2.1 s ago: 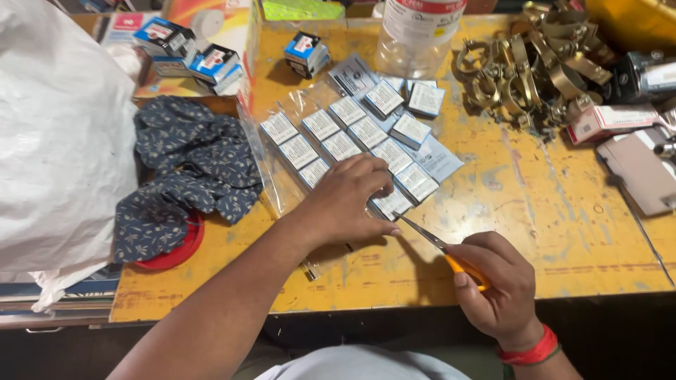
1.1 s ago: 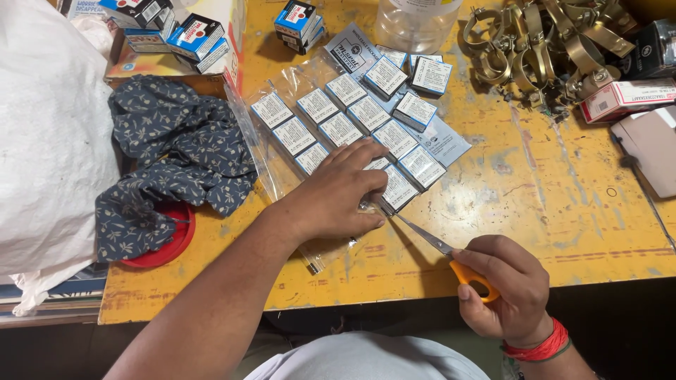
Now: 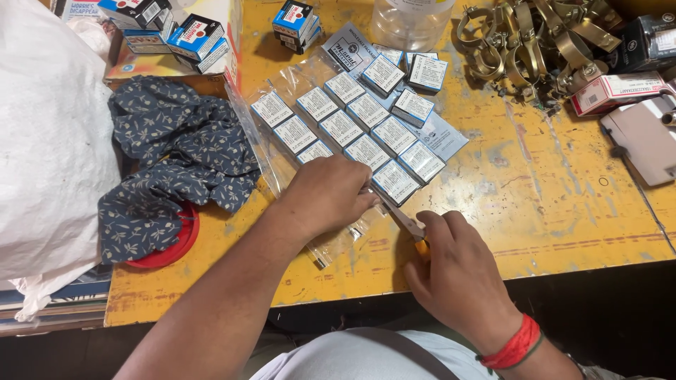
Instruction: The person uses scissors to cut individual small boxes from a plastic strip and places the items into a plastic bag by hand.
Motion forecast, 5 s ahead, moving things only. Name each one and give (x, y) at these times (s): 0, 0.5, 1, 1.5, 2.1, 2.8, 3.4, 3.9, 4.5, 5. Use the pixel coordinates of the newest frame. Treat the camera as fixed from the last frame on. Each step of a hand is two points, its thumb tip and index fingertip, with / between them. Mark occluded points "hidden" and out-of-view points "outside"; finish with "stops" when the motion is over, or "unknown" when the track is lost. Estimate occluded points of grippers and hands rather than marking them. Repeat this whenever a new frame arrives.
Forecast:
orange-handled scissors: (415, 231) (421, 240) (421, 232) (412, 214) (428, 195) (437, 198) (438, 199) (463, 212) (463, 213) (491, 213)
left hand: (375, 202)/(357, 194) (377, 200)/(357, 196) (378, 203)/(385, 183) (379, 208)/(366, 192) (378, 209)/(364, 197) (376, 211)/(376, 172) (381, 210)/(377, 171) (387, 210)/(380, 161) (391, 198)/(381, 166) (399, 207)/(400, 181)
right hand: (414, 259)/(422, 218) (420, 273)/(422, 231) (426, 261)/(422, 221) (416, 237)/(410, 201) (429, 224)/(427, 188) (438, 216)/(433, 185) (456, 210)/(439, 186) (476, 226)/(470, 214) (480, 224)/(469, 216) (501, 226)/(497, 215)

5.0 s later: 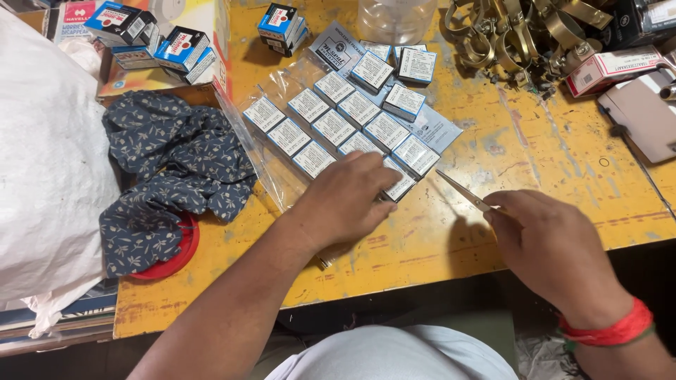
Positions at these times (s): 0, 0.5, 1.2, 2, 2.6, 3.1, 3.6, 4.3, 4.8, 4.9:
orange-handled scissors: (482, 206) (509, 223) (475, 211) (495, 230) (467, 253) (447, 262) (435, 259) (421, 255) stops
clear plastic strip of small boxes: (339, 147) (341, 148) (331, 147) (337, 150) (329, 162) stops
small blue, black and white box: (398, 183) (395, 185) (453, 230) (415, 103) stops
small blue, black and white box: (415, 156) (415, 156) (415, 156) (415, 156) (392, 190) (409, 187) stops
left hand: (391, 205)/(391, 179) (387, 212)/(391, 169) (378, 180)/(354, 135) (397, 210)/(381, 149) (385, 228)/(395, 163) (380, 231)/(388, 149) (376, 232)/(381, 146) stops
right hand: (493, 218)/(488, 207) (428, 190)/(422, 182) (485, 226)/(486, 222) (501, 259)/(503, 225) (471, 272)/(468, 253) (456, 276)/(451, 260) (437, 276)/(430, 250) (429, 281)/(427, 257) stops

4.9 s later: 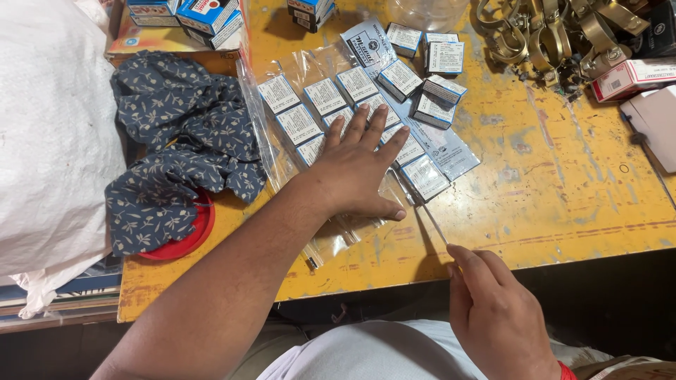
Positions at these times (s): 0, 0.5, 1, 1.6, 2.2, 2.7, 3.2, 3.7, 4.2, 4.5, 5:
orange-handled scissors: (447, 245) (450, 242) (449, 239) (447, 239) (458, 238) (447, 216) (452, 209) (449, 212) (451, 209) (450, 212) (454, 215)
left hand: (399, 220)/(404, 130) (405, 218)/(405, 128) (405, 215)/(413, 163) (406, 215)/(417, 160) (408, 215)/(416, 161) (410, 217)/(410, 156) (407, 219)/(415, 161) (411, 223)/(412, 178) (409, 225)/(416, 175) (409, 218)/(413, 189) (408, 218)/(409, 181)
right hand: (454, 271)/(453, 250) (459, 267)/(457, 245) (460, 266)/(458, 244) (454, 265)/(452, 243) (468, 257)/(467, 240) (461, 226)/(458, 216) (462, 218)/(457, 210) (461, 221)/(459, 211) (456, 222)/(458, 218) (457, 224)/(458, 216) (449, 232)/(462, 218)

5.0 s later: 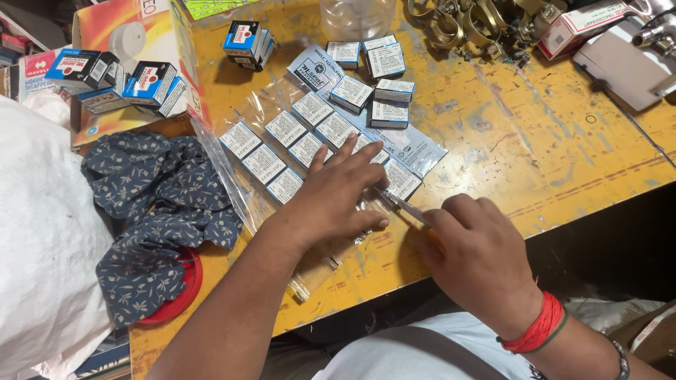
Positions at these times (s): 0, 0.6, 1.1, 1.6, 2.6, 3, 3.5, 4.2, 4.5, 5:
orange-handled scissors: (419, 216) (426, 224) (422, 213) (417, 207) (434, 195) (437, 193) (437, 182) (436, 186) stops
left hand: (384, 227)/(377, 191) (385, 222)/(375, 192) (382, 226)/(377, 145) (382, 227)/(378, 152) (382, 227)/(390, 172) (381, 227)/(385, 175) (385, 228)/(388, 173) (422, 221)/(402, 152) (417, 217)/(399, 146) (413, 216)/(396, 156)
right hand: (418, 234)/(427, 218) (425, 240)/(423, 216) (420, 228)/(417, 208) (427, 241)/(415, 200) (447, 220)/(442, 191) (452, 222)/(433, 186) (459, 208)/(438, 183) (462, 217)/(442, 187) (463, 215)/(441, 189) (461, 213)/(437, 182)

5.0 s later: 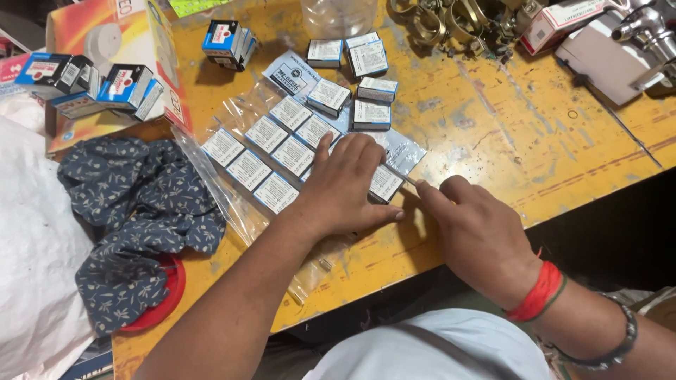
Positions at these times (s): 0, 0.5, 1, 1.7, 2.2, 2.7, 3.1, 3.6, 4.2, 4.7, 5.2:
orange-handled scissors: (418, 186) (425, 188) (438, 159) (436, 174) stops
clear plastic strip of small boxes: (303, 176) (304, 176) (305, 177) (295, 175) (300, 172) (301, 180) (296, 171) (272, 124) outside (251, 44) (279, 40)
small blue, black and white box: (384, 184) (384, 184) (384, 184) (403, 216) (351, 110) (324, 130) stops
left hand: (398, 218)/(380, 158) (399, 217)/(380, 148) (358, 174)/(363, 158) (329, 168)/(328, 142) (231, 137)/(214, 125) (233, 142)/(220, 146) (219, 100)/(211, 100) unknown
right hand: (444, 214)/(419, 184) (463, 216)/(424, 187) (436, 184)/(429, 172) (412, 247)/(426, 223) (383, 117)/(399, 90) (371, 153)/(366, 142) (371, 148)/(371, 142) (395, 105)/(402, 112) (384, 111)/(387, 79) outside outside

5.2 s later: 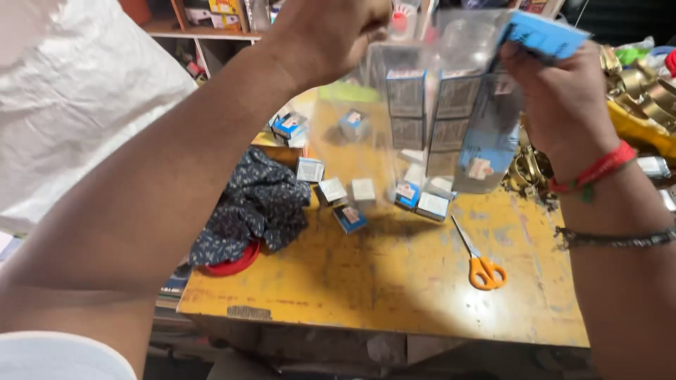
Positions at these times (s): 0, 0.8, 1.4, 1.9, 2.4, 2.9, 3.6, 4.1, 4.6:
clear plastic strip of small boxes: (414, 114) (426, 125) (418, 94) (410, 96) (390, 200) (388, 200) (376, 211) (392, 184) (391, 183)
right hand: (498, 48)/(499, 42) (504, 33)/(505, 13) (527, 43)/(533, 27) (529, 39)/(530, 31) (459, 132)/(463, 126) (413, 163)/(411, 148) (412, 153)/(416, 140) (458, 126)/(462, 133) (450, 127)/(458, 120)

